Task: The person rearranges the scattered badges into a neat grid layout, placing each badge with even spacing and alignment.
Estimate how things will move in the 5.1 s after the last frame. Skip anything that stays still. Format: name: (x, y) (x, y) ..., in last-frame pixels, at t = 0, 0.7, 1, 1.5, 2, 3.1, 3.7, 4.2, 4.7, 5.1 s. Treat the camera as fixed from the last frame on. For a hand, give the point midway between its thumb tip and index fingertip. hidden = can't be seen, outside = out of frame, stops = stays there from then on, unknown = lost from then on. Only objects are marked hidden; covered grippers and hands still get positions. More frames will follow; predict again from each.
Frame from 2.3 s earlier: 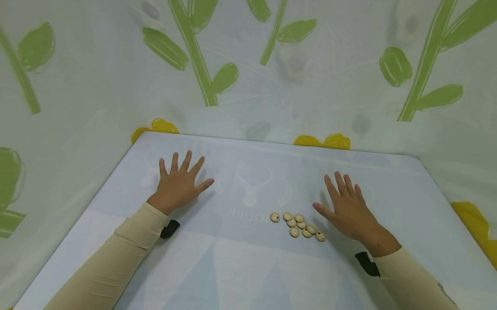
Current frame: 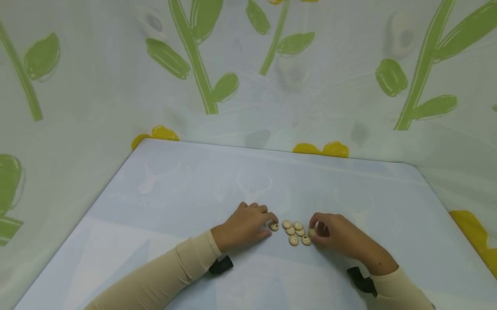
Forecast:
round wooden badge: (313, 232) (311, 218) (310, 215) (311, 214) (311, 213) (310, 213) hidden hidden hidden hidden
right hand: (310, 236) (309, 222) (308, 219) (309, 217) (308, 216) (305, 217) (294, 224) stops

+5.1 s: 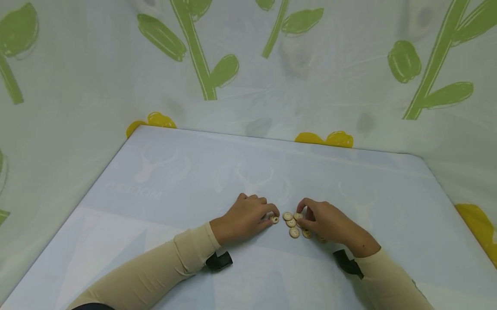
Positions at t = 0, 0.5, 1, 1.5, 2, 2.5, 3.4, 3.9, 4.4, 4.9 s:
round wooden badge: (298, 216) (298, 216) (304, 213) (313, 208) (321, 207) (324, 208) (324, 208) (324, 207) hidden hidden
right hand: (296, 219) (297, 219) (302, 216) (312, 211) (319, 210) (322, 211) (323, 210) (322, 208) (313, 212) (302, 221)

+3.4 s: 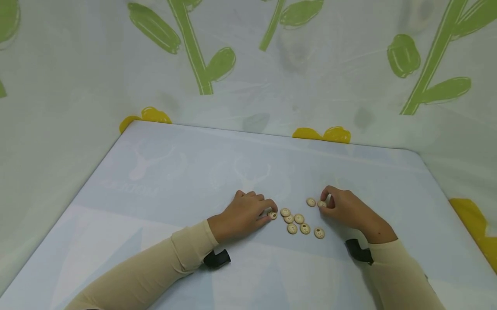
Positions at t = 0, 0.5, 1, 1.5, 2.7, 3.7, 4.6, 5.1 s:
round wooden badge: (299, 219) (299, 219) (299, 219) (299, 219) (298, 219) (302, 210) (300, 205) (299, 202)
right hand: (321, 207) (320, 205) (311, 208) (300, 218) (297, 223) (301, 214) (299, 209) (298, 205)

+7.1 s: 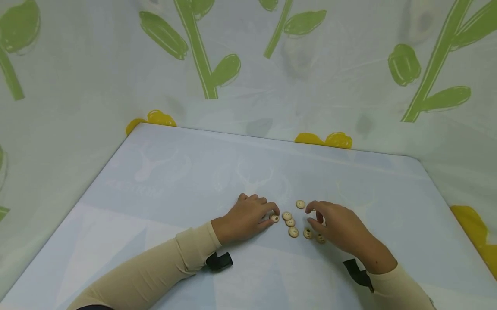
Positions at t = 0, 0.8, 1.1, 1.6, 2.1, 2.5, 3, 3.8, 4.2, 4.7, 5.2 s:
round wooden badge with dark mark: (308, 233) (308, 232) (307, 232) (308, 232) (308, 231) (311, 228) (319, 223) (323, 220) stops
right hand: (306, 220) (306, 234) (306, 236) (306, 236) (307, 235) (310, 232) (317, 227) (321, 224) stops

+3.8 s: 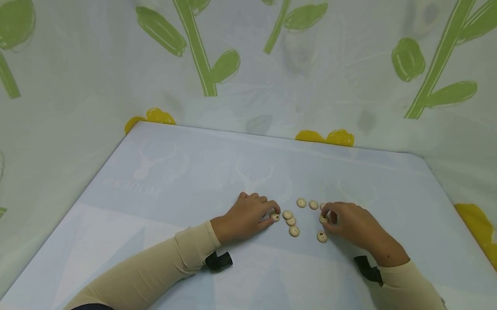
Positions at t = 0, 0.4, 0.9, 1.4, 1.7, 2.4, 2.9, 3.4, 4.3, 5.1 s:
right hand: (322, 223) (323, 223) (323, 222) (324, 222) (324, 222) (323, 224) (320, 234) (321, 240) (319, 239) (317, 231)

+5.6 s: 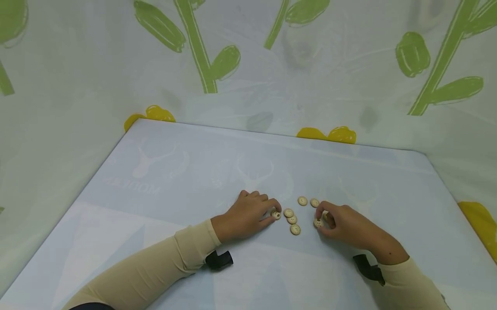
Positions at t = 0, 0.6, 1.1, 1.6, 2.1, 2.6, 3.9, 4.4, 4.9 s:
right hand: (317, 226) (316, 222) (316, 218) (315, 217) (315, 217) (313, 218) (297, 232) stops

